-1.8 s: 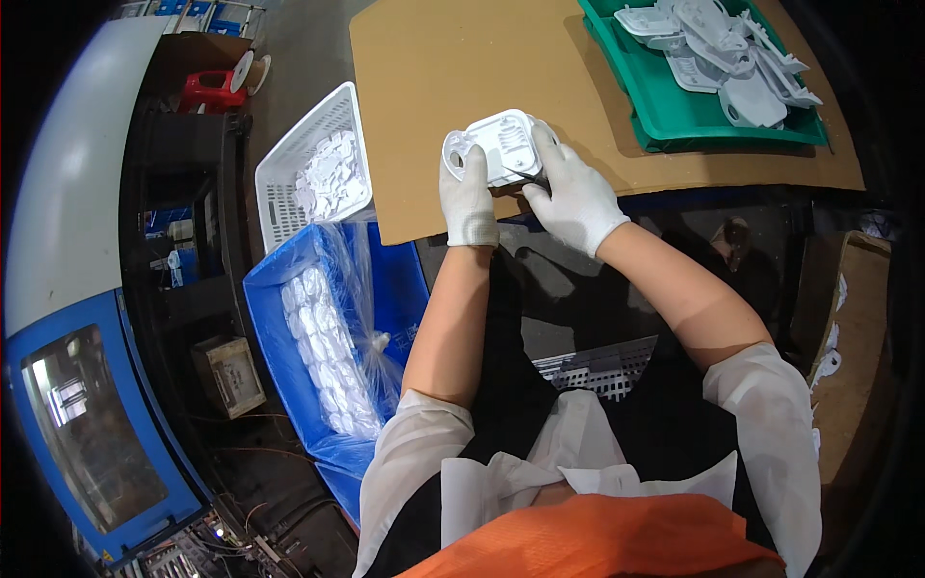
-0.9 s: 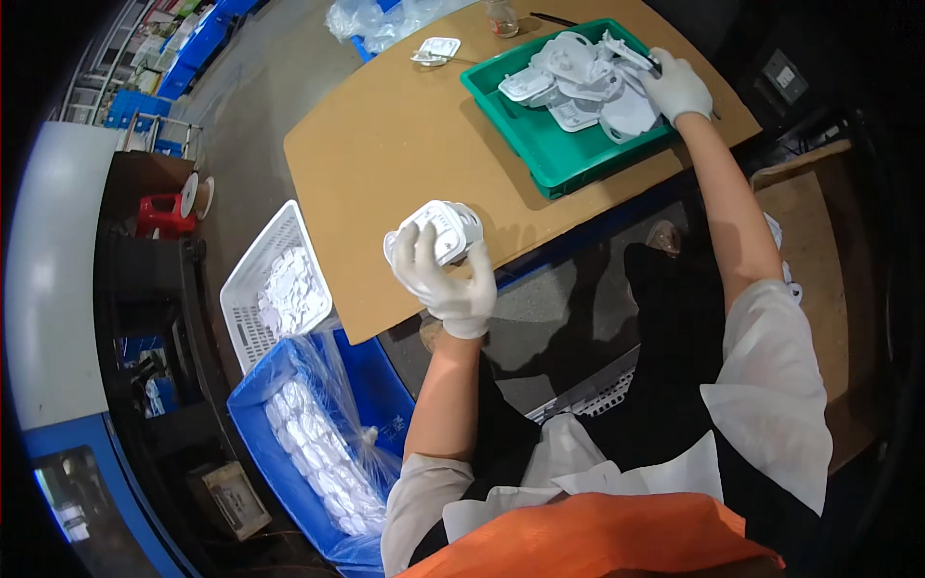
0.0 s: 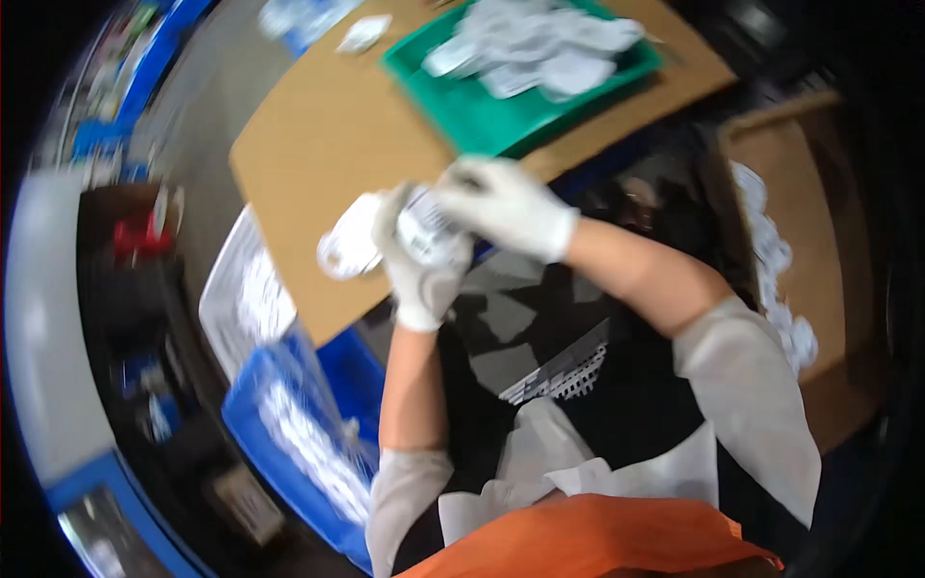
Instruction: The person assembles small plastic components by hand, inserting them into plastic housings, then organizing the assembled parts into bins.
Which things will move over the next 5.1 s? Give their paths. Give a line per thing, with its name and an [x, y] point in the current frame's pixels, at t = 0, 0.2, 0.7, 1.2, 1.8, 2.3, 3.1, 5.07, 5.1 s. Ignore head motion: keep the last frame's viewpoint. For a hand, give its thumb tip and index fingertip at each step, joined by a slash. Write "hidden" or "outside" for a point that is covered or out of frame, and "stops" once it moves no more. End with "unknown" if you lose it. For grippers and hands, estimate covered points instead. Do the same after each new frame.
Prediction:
black trimming knife: [471, 184] [450, 187] [422, 236] [425, 236] [427, 238] [445, 230] [462, 177] [437, 139] [453, 124]
white plastic housing: [429, 227] [402, 227] [405, 229] [406, 229] [410, 231] [429, 236] [381, 232] [342, 241] [342, 241]
left hand: [460, 231]/[399, 198] [439, 240]/[371, 192] [442, 237]/[378, 192] [443, 235]/[380, 194] [449, 236]/[387, 197] [482, 242]/[398, 191] [411, 255]/[330, 225] [298, 271]/[315, 237] [297, 276]/[308, 245]
right hand: [437, 207]/[446, 196] [466, 193]/[442, 171] [459, 234]/[424, 220] [461, 234]/[426, 220] [463, 234]/[429, 227] [456, 229]/[429, 216] [419, 213]/[408, 181] [418, 144]/[418, 131] [435, 128]/[435, 114]

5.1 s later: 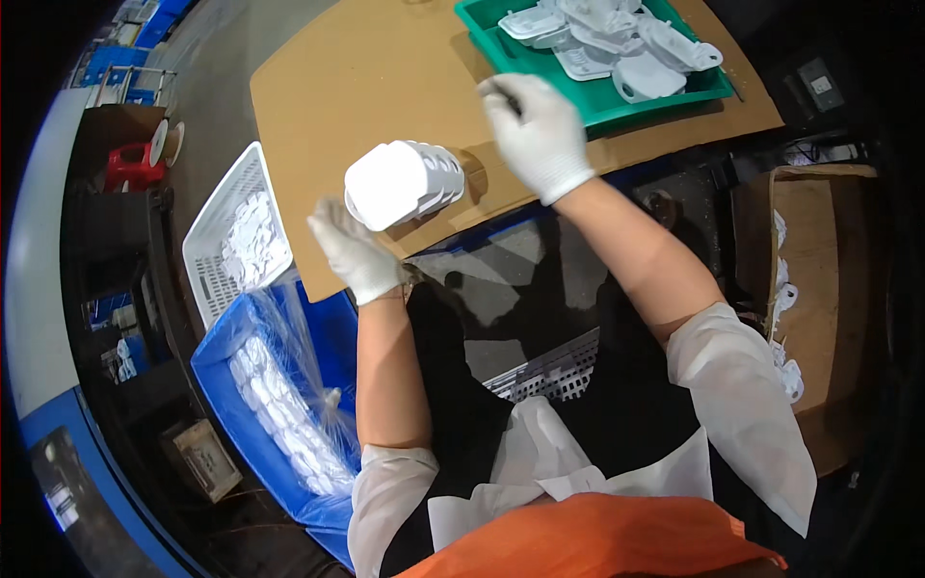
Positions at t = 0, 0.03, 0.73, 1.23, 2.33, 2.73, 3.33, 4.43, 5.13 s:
black trimming knife: [510, 101] [531, 91] [694, 63] [563, 172] [495, 206] [494, 210] [492, 215] [560, 147] [444, 170]
white plastic housing: [678, 46] [678, 46] [677, 45] [493, 186] [473, 191] [474, 193] [476, 196] [486, 196] [375, 180]
left hand: [314, 211]/[338, 177] [312, 216]/[330, 185] [454, 203]/[412, 172] [516, 200]/[535, 180] [508, 214]/[443, 155] [508, 217]/[443, 158] [505, 221]/[444, 165] [516, 228]/[435, 163] [341, 185]/[336, 169]
right hand: [491, 101]/[490, 88] [513, 90]/[513, 76] [684, 63]/[691, 55] [520, 188]/[515, 187] [529, 202]/[491, 178] [528, 207]/[490, 184] [532, 214]/[490, 194] [527, 161]/[506, 147] [414, 173]/[409, 137]

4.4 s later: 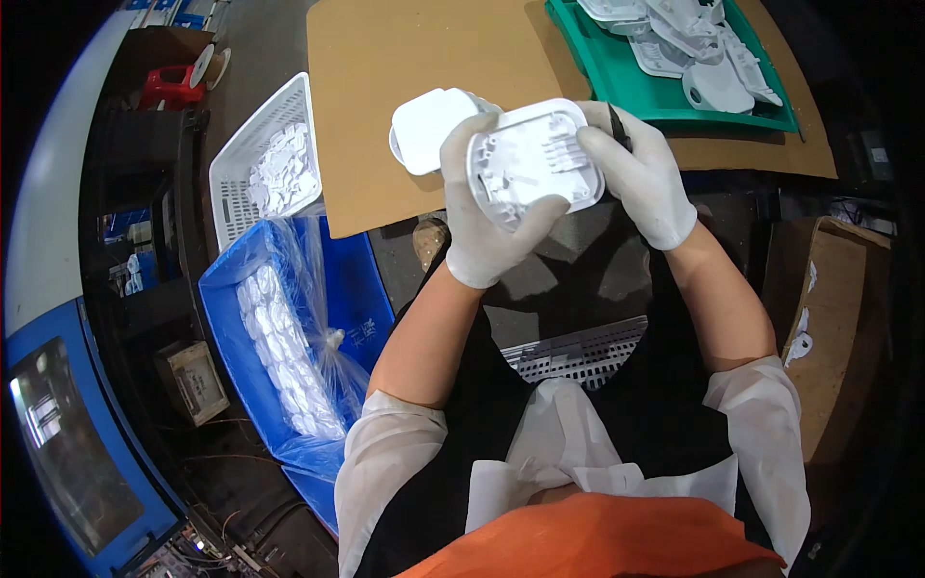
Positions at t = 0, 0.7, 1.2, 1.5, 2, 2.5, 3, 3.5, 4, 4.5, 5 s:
black trimming knife: [619, 130] [494, 128] [484, 131] [591, 81] [766, 93] [675, 141] [552, 162] [532, 181] [533, 182] [533, 187] [549, 177]
white plastic housing: [535, 162] [422, 125] stops
white plastic housing: [750, 69] [750, 69] [750, 69] [750, 69] [750, 69] [599, 112] [516, 167] [522, 165] [523, 166] stops
left hand: [559, 201]/[489, 117] [383, 124]/[381, 109] [401, 126]/[400, 114] [403, 128]/[387, 113] [475, 187]/[416, 154] [586, 199]/[533, 128] [535, 194]/[482, 106] [539, 195]/[478, 105] [537, 197]/[483, 112] [535, 198]/[494, 117] [549, 195]/[501, 118]
right hand: [583, 136]/[563, 118] [463, 125]/[464, 89] [464, 128]/[468, 96] [568, 71]/[576, 54] [765, 97]/[769, 84] [619, 127]/[631, 115] [580, 174]/[552, 136] [567, 192]/[536, 160] [566, 196]/[536, 167] [569, 200]/[539, 172] [572, 192]/[549, 165]

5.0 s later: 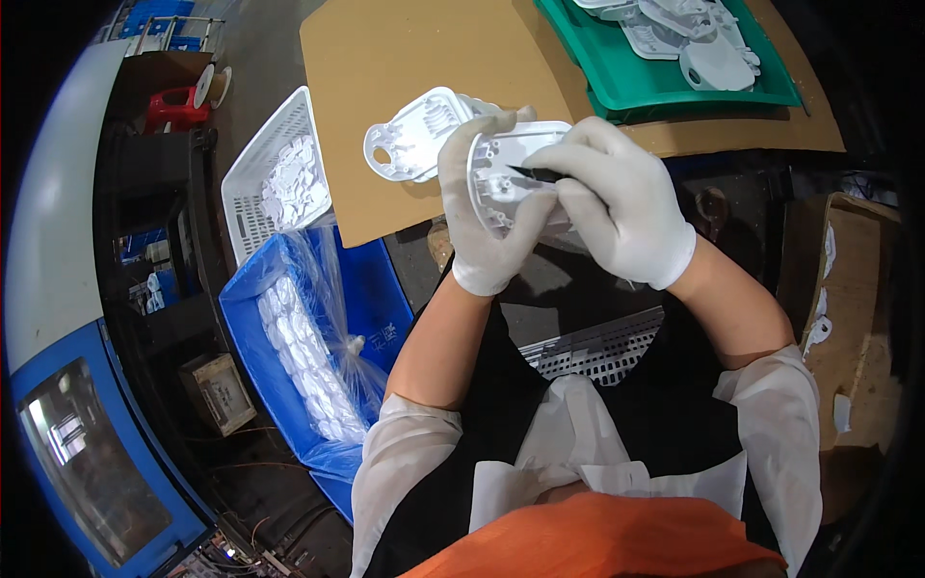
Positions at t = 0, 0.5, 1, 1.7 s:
black trimming knife: [543, 175] [564, 194] [649, 194] [590, 224]
white plastic housing: [519, 171] [536, 184] [520, 174] [542, 200]
left hand: [547, 193]/[489, 120] [560, 200]/[527, 130] [541, 193]/[486, 121] [604, 254]/[548, 162]
right hand: [569, 188]/[543, 163] [566, 200]/[552, 183] [603, 195]/[612, 194] [545, 243]/[563, 214]

